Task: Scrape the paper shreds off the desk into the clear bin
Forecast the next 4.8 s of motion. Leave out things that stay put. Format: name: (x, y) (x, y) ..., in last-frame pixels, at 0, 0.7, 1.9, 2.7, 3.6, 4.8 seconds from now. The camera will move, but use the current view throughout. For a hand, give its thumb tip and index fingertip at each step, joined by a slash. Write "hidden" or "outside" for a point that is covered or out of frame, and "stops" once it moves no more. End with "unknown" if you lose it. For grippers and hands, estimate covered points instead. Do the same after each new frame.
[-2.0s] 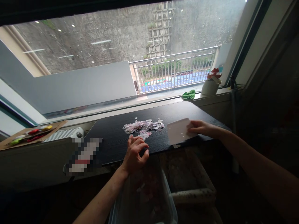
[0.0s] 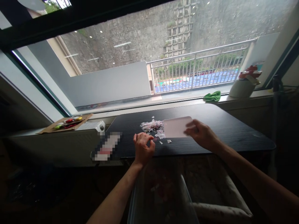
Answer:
white plastic scraper: (178, 128) (164, 132) (166, 136) (166, 142) (183, 130) (196, 130)
left hand: (151, 141)/(154, 140) (146, 138)/(147, 134) stops
right hand: (185, 131)/(185, 128) (172, 133)/(172, 131) (174, 137)/(175, 135) (176, 142)/(177, 140) (191, 132)/(191, 131) (205, 132)/(204, 130)

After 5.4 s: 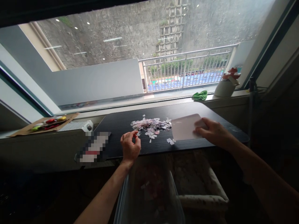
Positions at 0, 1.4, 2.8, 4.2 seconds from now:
white plastic scraper: (186, 128) (187, 134) (168, 127) (165, 131)
pile of paper shreds: (152, 126) (152, 126) (145, 126) (145, 125)
left hand: (136, 137)/(138, 134) (172, 151)/(172, 149) (135, 139)/(137, 138) (134, 139)/(137, 137)
right hand: (193, 130)/(195, 130) (196, 136)/(193, 132) (175, 128)/(174, 126) (174, 128)/(173, 129)

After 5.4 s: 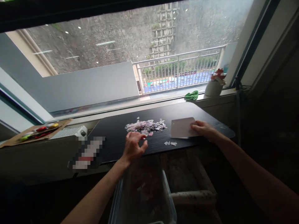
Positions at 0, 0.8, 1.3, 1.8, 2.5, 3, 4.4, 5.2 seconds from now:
white plastic scraper: (183, 128) (182, 133) (178, 132) (180, 133) (181, 133) (181, 134) (174, 122) (168, 125)
left hand: (145, 142)/(146, 139) (165, 152)/(163, 145) (165, 152)/(163, 145) (166, 152)/(163, 146) (166, 152)/(163, 145) (166, 152)/(163, 146) (133, 143)/(133, 141) (132, 143)/(133, 141)
right hand: (191, 127)/(190, 127) (189, 130)/(188, 130) (184, 128)/(183, 129) (186, 129)/(185, 130) (187, 131)/(188, 131) (189, 132)/(191, 132) (181, 123)/(181, 124) (174, 126)/(175, 127)

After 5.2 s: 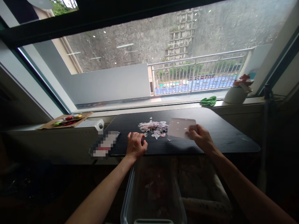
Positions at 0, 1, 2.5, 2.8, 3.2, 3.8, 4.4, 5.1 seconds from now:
white plastic scraper: (182, 128) (178, 137) (172, 130) (174, 129) (172, 129) (167, 133) (172, 129) (181, 131)
right hand: (189, 130)/(189, 131) (187, 138)/(187, 139) (179, 131)/(178, 130) (181, 131)/(179, 130) (179, 130)/(177, 129) (175, 133)/(175, 134) (177, 131)/(177, 131) (191, 132)/(190, 133)

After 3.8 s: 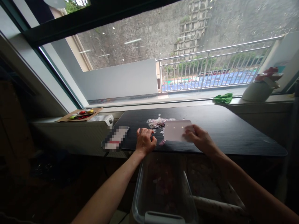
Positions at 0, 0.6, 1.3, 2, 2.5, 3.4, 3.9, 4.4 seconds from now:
white plastic scraper: (178, 131) (183, 127) (192, 129) (207, 133) (206, 137) (220, 140) (215, 138) (215, 143)
left hand: (153, 137)/(154, 135) (154, 138)/(155, 137) (154, 138)/(156, 137) (155, 137)/(156, 136) (171, 141)/(174, 141) (189, 153)/(190, 150) (189, 154)/(192, 151) (189, 157)/(194, 155)
right hand: (186, 131)/(186, 132) (189, 128)/(188, 129) (204, 130)/(202, 131) (215, 133)/(214, 133) (216, 136)/(214, 133) (231, 141)/(230, 139) (226, 139)/(224, 137) (229, 143)/(226, 141)

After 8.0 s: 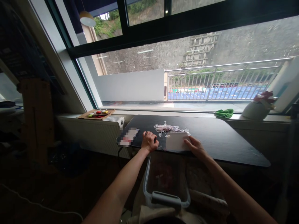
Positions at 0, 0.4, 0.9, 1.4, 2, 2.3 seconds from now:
white plastic scraper: (177, 142) (186, 135) (183, 141) (182, 142) (185, 136) (183, 133)
right hand: (183, 140)/(183, 140) (191, 136)/(190, 136) (191, 139)/(189, 139) (189, 140)/(188, 139) (191, 139)/(191, 138) (189, 137)/(189, 135)

